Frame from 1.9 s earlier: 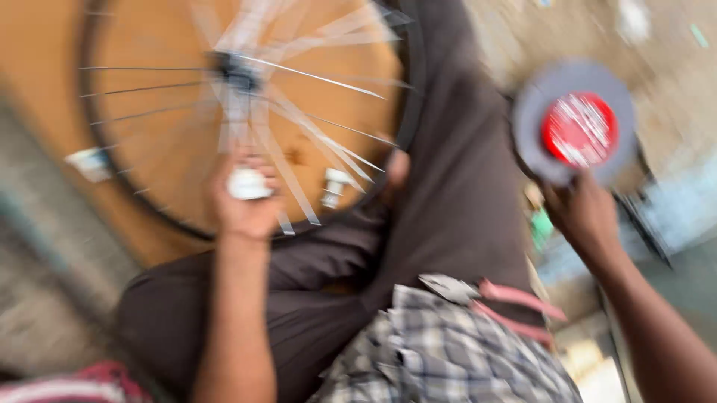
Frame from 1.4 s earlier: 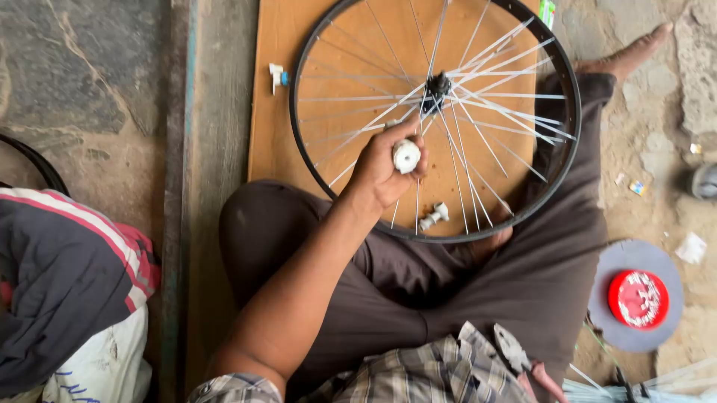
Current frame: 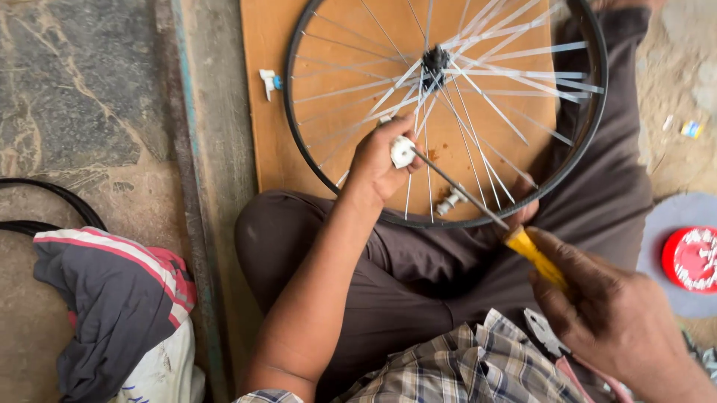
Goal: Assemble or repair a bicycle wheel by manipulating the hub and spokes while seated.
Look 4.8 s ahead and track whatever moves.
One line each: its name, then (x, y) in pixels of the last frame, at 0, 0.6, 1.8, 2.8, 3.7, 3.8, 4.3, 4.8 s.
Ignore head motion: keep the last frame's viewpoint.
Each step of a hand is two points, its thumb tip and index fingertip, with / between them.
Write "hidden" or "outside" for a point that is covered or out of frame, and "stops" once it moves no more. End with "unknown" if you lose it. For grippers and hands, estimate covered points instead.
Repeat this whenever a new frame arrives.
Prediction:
white plastic tap with nut and washers: (400, 149) (403, 143) (293, 76) (457, 185) (463, 202) (457, 194) (431, 201) (417, 182)
yellow-handled screwdriver: (518, 238) (540, 235) (260, 173) (264, 102) stops
left hand: (408, 115)/(404, 126) (416, 116)/(403, 115) (296, 77)/(264, 42) (470, 194)/(462, 169) (453, 210)/(456, 201) (443, 196)/(445, 195) (422, 206)/(426, 200) (395, 184)/(398, 184)
right hand: (538, 285)/(536, 234) (522, 283)/(518, 229) (326, 203)/(318, 175) (499, 183)/(488, 175) (485, 228)/(485, 224) (488, 220)/(492, 208) (475, 220)/(471, 227) (455, 212)/(465, 189)

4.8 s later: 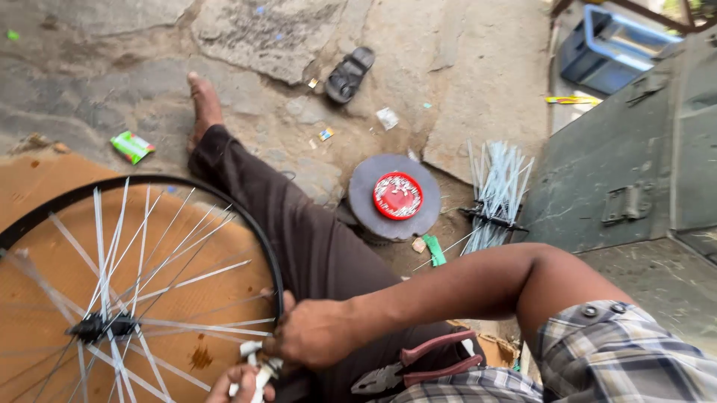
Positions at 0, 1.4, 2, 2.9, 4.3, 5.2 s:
white plastic tap with nut and washers: (258, 367) (220, 387) (221, 386) (247, 384) (231, 390) (235, 375)
left hand: (254, 376)/(256, 370) (207, 389)/(215, 390) (202, 390)/(218, 377) (256, 391)/(241, 374) (240, 399)/(230, 378) outside/(226, 371)
right hand: (291, 373)/(278, 348) (244, 366)/(237, 365) (237, 378)/(226, 361) (268, 372)/(252, 362) (259, 391)/(232, 372) (255, 360)/(234, 347)

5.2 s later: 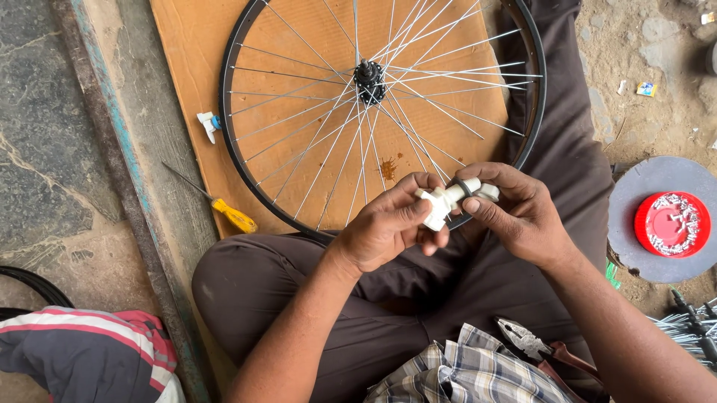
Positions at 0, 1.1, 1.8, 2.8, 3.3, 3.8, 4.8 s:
white plastic tap with nut and washers: (448, 199) (425, 195) (429, 205) outside hidden hidden hidden
left hand: (425, 199)/(444, 188) (390, 176)/(420, 184) (402, 186)/(426, 195) outside unknown
right hand: (471, 205)/(461, 178) (463, 213)/(460, 185) (470, 199)/(468, 204) (487, 176)/(480, 172) (483, 180)/(477, 173) (513, 115)/(504, 115) (522, 180)/(513, 170)

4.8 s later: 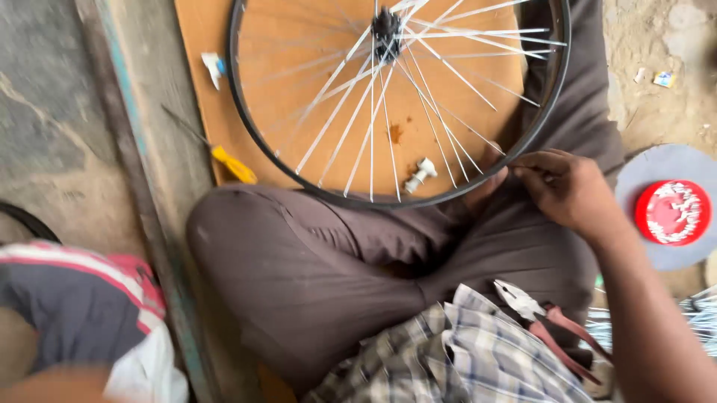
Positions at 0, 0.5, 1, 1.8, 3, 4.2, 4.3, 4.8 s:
white plastic tap body: (420, 175) hidden hidden (141, 108) (125, 114) hidden hidden hidden
blue tap cap with white lever: (214, 68) (214, 68) (214, 68) (214, 68) (206, 69) (311, 124) (313, 130) (323, 129)
cream tap plunger: hidden hidden hidden hidden hidden (357, 115) (365, 116) (378, 119)
left hand: (203, 120)/(191, 105) (466, 138)/(445, 144) (183, 92)/(179, 87) (126, 98)/(153, 85) (114, 111)/(109, 91) (288, 124)/(317, 110) (293, 129)/(321, 116) (309, 130)/(332, 117)
right hand: (525, 172)/(516, 161) (489, 188)/(474, 175) (432, 180)/(432, 179) (209, 56)/(189, 37) (223, 77)/(208, 57) (367, 125)/(359, 105) (375, 129)/(366, 109) (377, 135)/(379, 112)

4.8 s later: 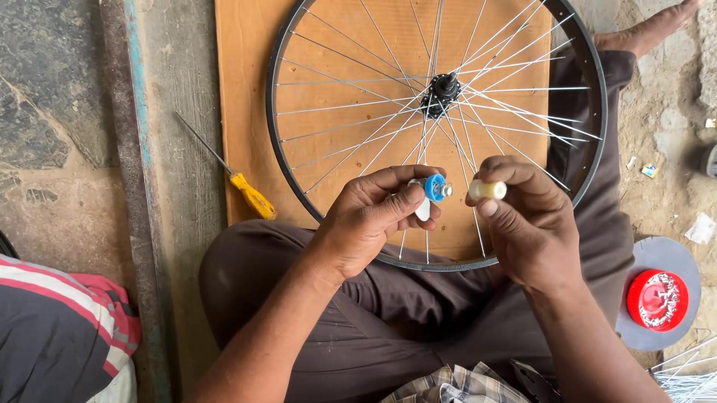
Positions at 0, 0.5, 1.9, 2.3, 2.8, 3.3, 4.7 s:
blue tap cap with white lever: (431, 190) (439, 197) (442, 193) (444, 202) (443, 204) (445, 208) (445, 201)
cream tap plunger: (487, 190) (466, 189) (466, 197) (472, 206) stops
left hand: (417, 190)/(438, 177) (429, 202)/(443, 180) (433, 208)/(442, 175) (440, 210)/(453, 183) (445, 217)/(452, 189) (448, 220)/(455, 194) (437, 200)/(460, 187)
right hand: (484, 207)/(489, 184) (484, 191)/(466, 179) (469, 210)/(471, 189) (472, 214)/(478, 197) (468, 222)/(472, 209) (464, 224)/(474, 204) (460, 236)/(485, 197)

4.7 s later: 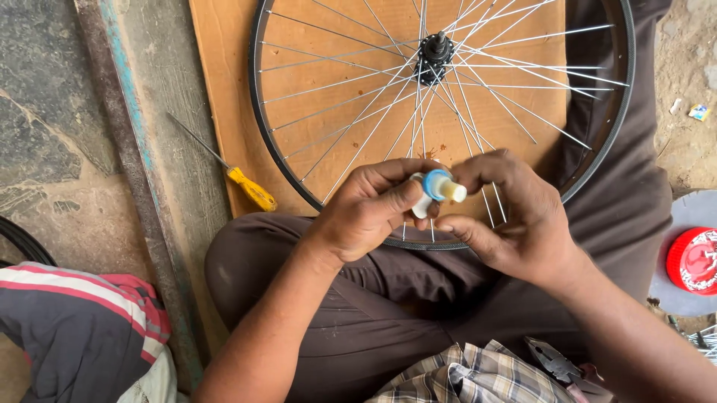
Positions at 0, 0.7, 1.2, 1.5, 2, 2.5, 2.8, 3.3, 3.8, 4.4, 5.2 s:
white plastic tap body: hidden (404, 172) (401, 174) (412, 178) (417, 181) (426, 194) (421, 197) (423, 200) (423, 204) (433, 203) (431, 202)
blue tap cap with white lever: (432, 187) (472, 190) (455, 174) (445, 178) (441, 178) (449, 196) (447, 189) (451, 190) (454, 194) (454, 205) (451, 212)
cream tap plunger: (453, 191) (466, 177) (433, 169) hidden hidden hidden hidden hidden hidden hidden hidden
left hand: (416, 187)/(443, 170) (393, 166)/(408, 139) (399, 167)/(398, 151) (412, 175)/(415, 155) (422, 182)/(429, 159) (430, 197)/(439, 176) (425, 191)/(432, 169) (426, 194)/(435, 174) (432, 197)/(437, 180) (440, 203)/(446, 185) (435, 204)/(445, 184)
right hand: (442, 223)/(463, 180) (467, 204)/(471, 178) (449, 193)/(459, 162) (442, 195)/(450, 161) (440, 195)/(443, 158) (457, 182)/(449, 199) (441, 205)/(447, 175) (443, 216)/(443, 180) (444, 213)/(450, 178) (447, 222)/(450, 194) (462, 197)/(449, 201)

